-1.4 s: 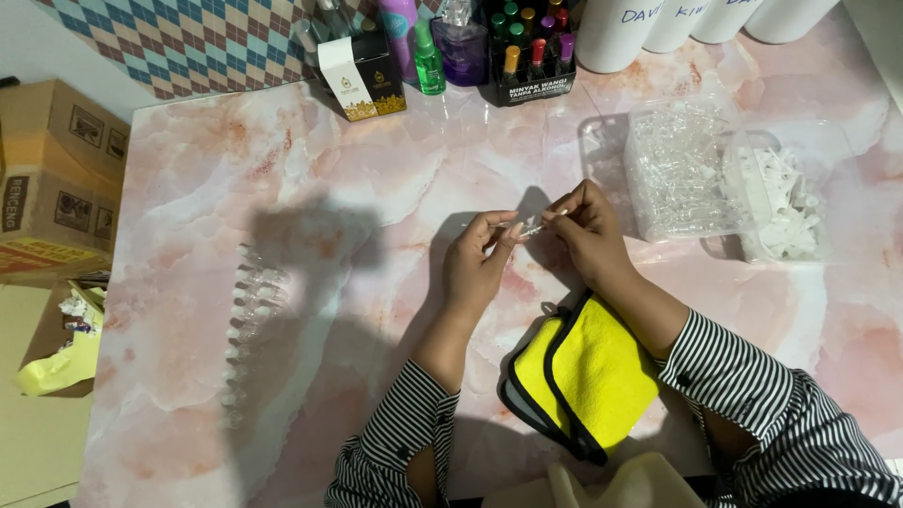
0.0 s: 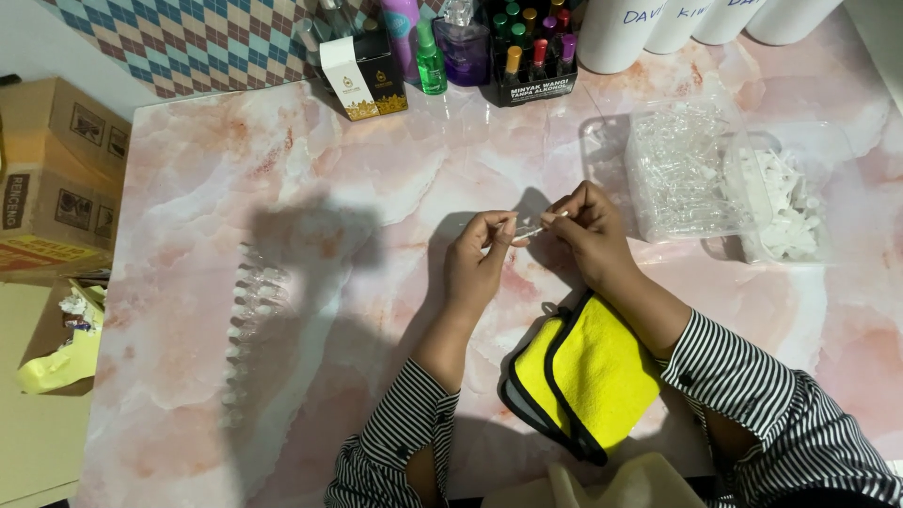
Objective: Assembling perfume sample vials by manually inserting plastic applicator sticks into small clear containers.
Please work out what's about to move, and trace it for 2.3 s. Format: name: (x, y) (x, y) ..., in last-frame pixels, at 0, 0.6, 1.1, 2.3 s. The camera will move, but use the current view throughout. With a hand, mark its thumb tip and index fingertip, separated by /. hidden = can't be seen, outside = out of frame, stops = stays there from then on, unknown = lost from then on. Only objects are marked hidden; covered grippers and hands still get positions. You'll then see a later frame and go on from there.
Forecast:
left hand: (512, 225)/(517, 218) (507, 223)/(517, 222) (530, 240)/(513, 220) (510, 228)/(516, 228)

